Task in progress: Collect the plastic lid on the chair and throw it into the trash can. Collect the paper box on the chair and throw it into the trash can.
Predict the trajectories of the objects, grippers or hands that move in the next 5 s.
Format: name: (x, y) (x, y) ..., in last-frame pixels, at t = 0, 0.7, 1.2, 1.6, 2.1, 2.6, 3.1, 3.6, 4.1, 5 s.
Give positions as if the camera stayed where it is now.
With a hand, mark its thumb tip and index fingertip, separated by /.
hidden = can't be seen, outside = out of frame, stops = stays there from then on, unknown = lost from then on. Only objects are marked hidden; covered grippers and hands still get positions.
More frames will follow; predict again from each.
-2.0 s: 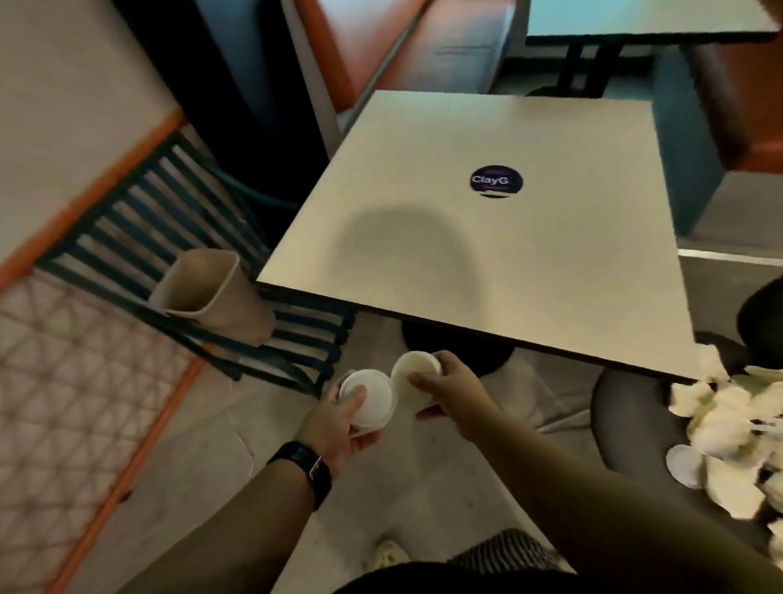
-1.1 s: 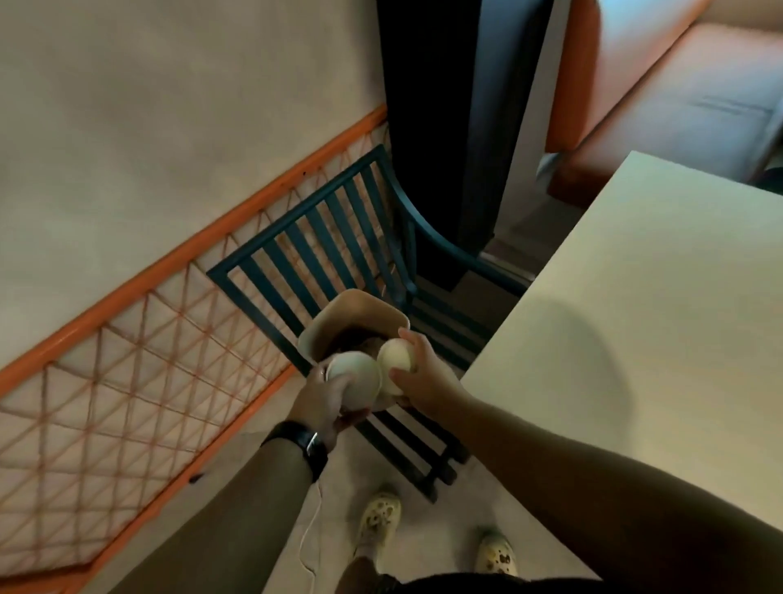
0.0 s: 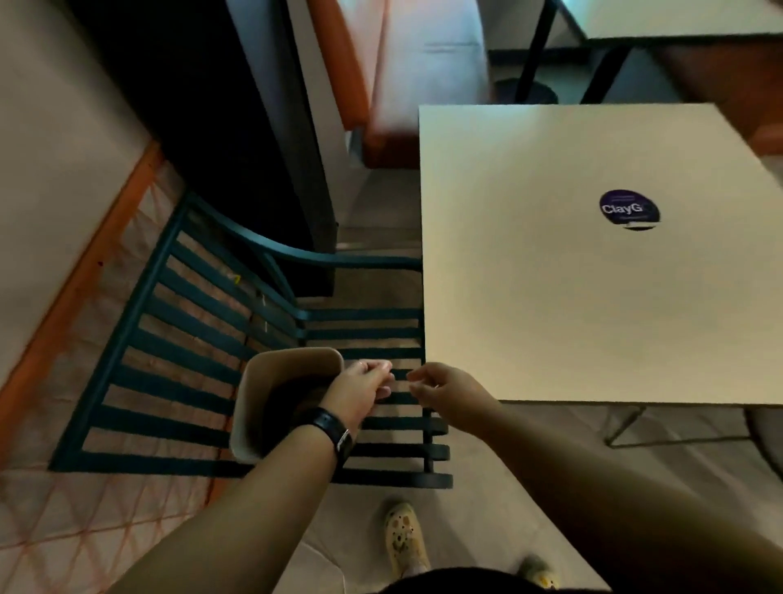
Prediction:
flattened cream paper box: hidden outside outside outside outside outside outside outside outside (656, 444)
flattened cream paper box: hidden outside outside outside outside outside outside outside outside (712, 406)
left hand: (386, 367)/(392, 365) (775, 473)/(777, 477) outside outside outside outside outside outside outside (672, 449)/(640, 444)
right hand: (409, 383)/(405, 377) outside outside outside outside outside outside outside outside (752, 409)/(733, 398)

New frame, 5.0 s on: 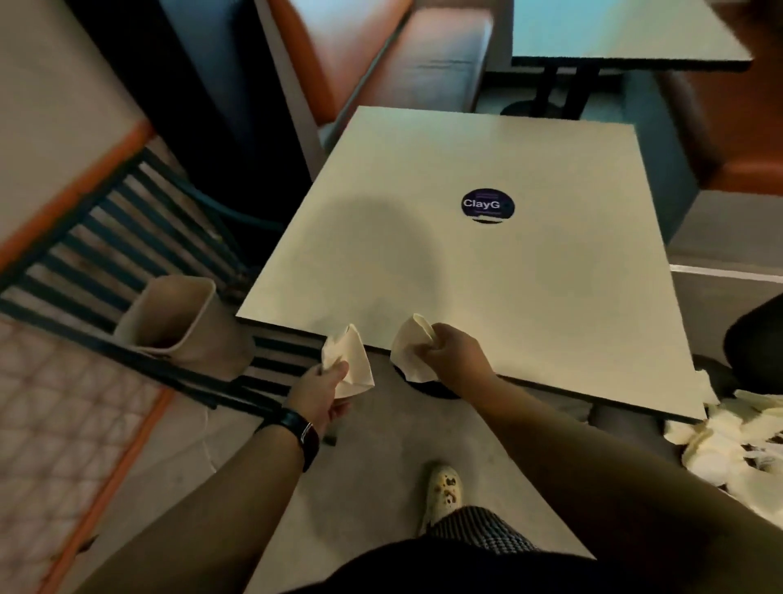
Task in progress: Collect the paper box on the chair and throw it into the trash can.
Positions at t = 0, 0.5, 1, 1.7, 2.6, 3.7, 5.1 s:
flattened cream paper box: (347, 363) (221, 352) (105, 298) hidden hidden hidden hidden
flattened cream paper box: (414, 347) (273, 318) (144, 294) hidden hidden hidden hidden
flattened cream paper box: (722, 508) (722, 508) (722, 508) (722, 508) (722, 508) (722, 508) (780, 500)
left hand: (345, 363)/(343, 364) (217, 359)/(215, 360) (99, 291)/(104, 302) (183, 293)/(192, 294) (497, 452)/(502, 454) (759, 499)/(753, 502) outside/(758, 493)
right hand: (417, 343)/(420, 339) (263, 306)/(273, 305) (127, 269)/(158, 267) (199, 290)/(203, 294) (544, 498)/(546, 501) outside outside

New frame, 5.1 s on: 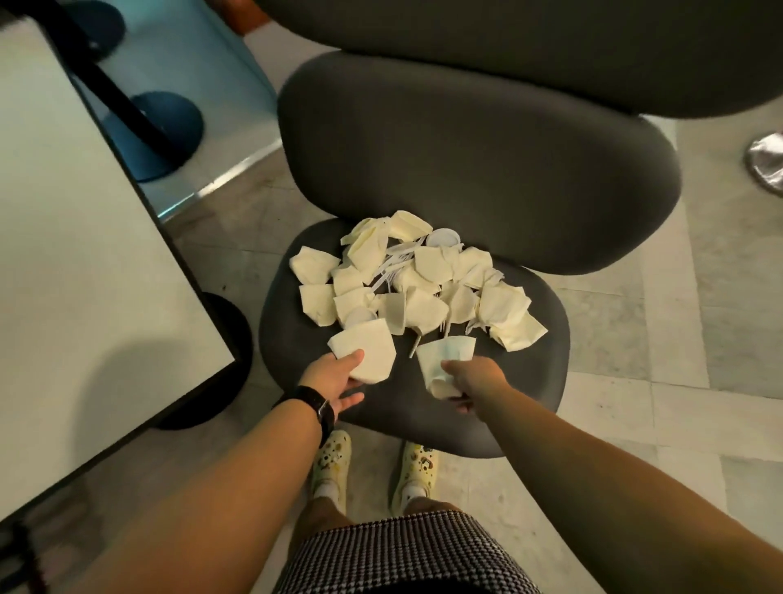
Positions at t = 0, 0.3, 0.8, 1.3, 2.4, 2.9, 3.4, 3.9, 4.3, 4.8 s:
flattened cream paper box: (365, 350) (311, 371) (37, 575) outside outside hidden hidden hidden hidden hidden
flattened cream paper box: (445, 365) (386, 355) (127, 483) outside outside hidden hidden hidden hidden hidden
left hand: (362, 354)/(354, 354) (306, 376)/(302, 374) outside/(34, 592) outside outside outside outside outside outside (231, 450)/(235, 456)
right hand: (440, 363)/(456, 371) (381, 357)/(397, 357) (119, 491)/(155, 463) outside outside outside outside outside outside (297, 460)/(300, 464)

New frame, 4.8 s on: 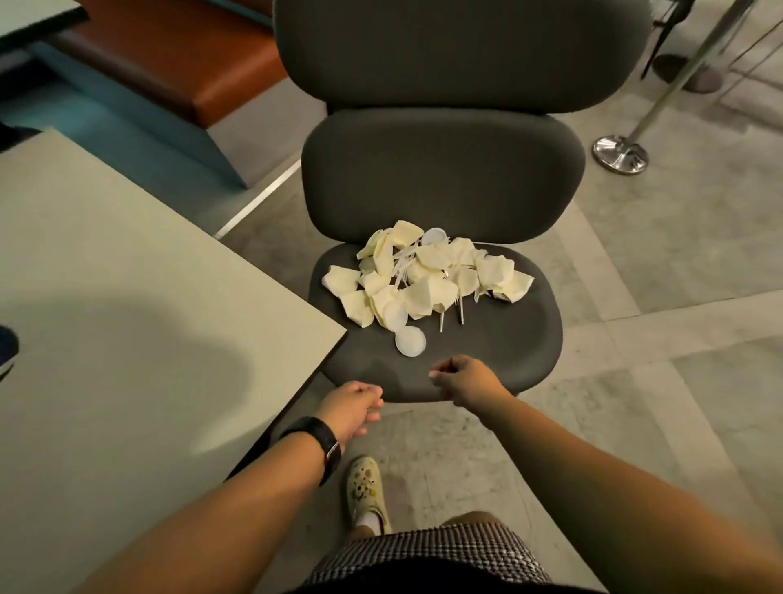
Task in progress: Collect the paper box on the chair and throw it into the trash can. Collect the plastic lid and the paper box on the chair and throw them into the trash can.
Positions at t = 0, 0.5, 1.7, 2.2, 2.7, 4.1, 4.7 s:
translucent round plastic lid: (410, 340) (410, 340) (381, 350) (370, 367) (375, 366) (376, 349) (380, 351)
translucent round plastic lid: (394, 315) (394, 315) (399, 331) (392, 354) (398, 366) (391, 346) (392, 348)
left hand: (376, 387)/(380, 391) (379, 357)/(383, 359) (386, 334)/(380, 335) (376, 353)/(370, 356) (381, 354)/(376, 353) (389, 331)/(379, 332) (393, 333)/(381, 335)
right hand: (429, 377)/(433, 378) (421, 347)/(434, 341) (399, 311)/(400, 316) (399, 344)/(390, 327) (398, 370)/(401, 340) (428, 283)/(433, 292) (441, 282)/(448, 289)

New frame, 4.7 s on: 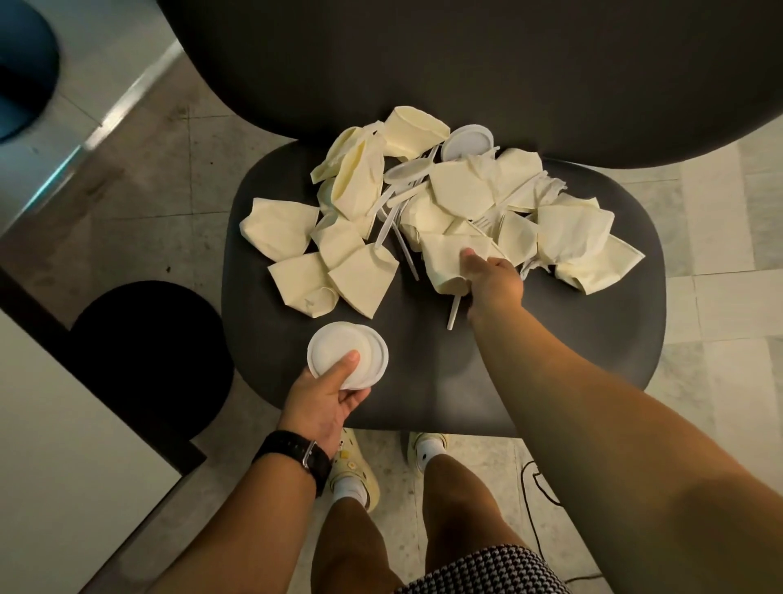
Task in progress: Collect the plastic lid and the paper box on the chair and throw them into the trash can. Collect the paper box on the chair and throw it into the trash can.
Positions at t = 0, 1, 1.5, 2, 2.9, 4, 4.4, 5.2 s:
translucent round plastic lid: (343, 354) outside outside outside hidden hidden hidden hidden
translucent round plastic lid: (360, 358) outside outside outside hidden hidden hidden hidden
flattened cream paper boxes: (455, 260) outside hidden hidden outside hidden hidden hidden
left hand: (354, 355)/(340, 340) outside unknown
right hand: (463, 246)/(475, 262) outside unknown

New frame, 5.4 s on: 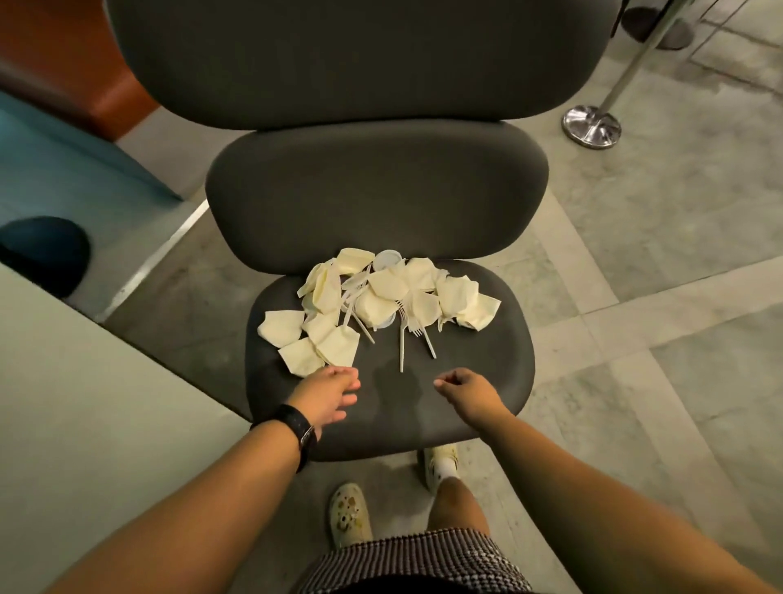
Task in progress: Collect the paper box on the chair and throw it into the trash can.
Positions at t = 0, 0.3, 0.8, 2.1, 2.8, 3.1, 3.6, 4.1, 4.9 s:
flattened cream paper box: (456, 295) (456, 295) (456, 295) (415, 339) (388, 387) (369, 388) (229, 547) outside hidden
crumpled cream paper box: (480, 312) (480, 312) (480, 312) (467, 321) (452, 328) (426, 349) (289, 481) outside hidden
left hand: (355, 370)/(359, 370) (377, 340)/(378, 341) (423, 310)/(423, 314) (418, 318)/(409, 320) (388, 369)/(381, 370) (367, 371)/(361, 371) (207, 559)/(204, 548) outside unknown
right hand: (435, 381)/(436, 385) (461, 323)/(464, 326) (460, 281)/(484, 276) (470, 324)/(484, 318) (450, 323)/(462, 319) (422, 343)/(431, 334) (277, 472)/(285, 443) outside unknown

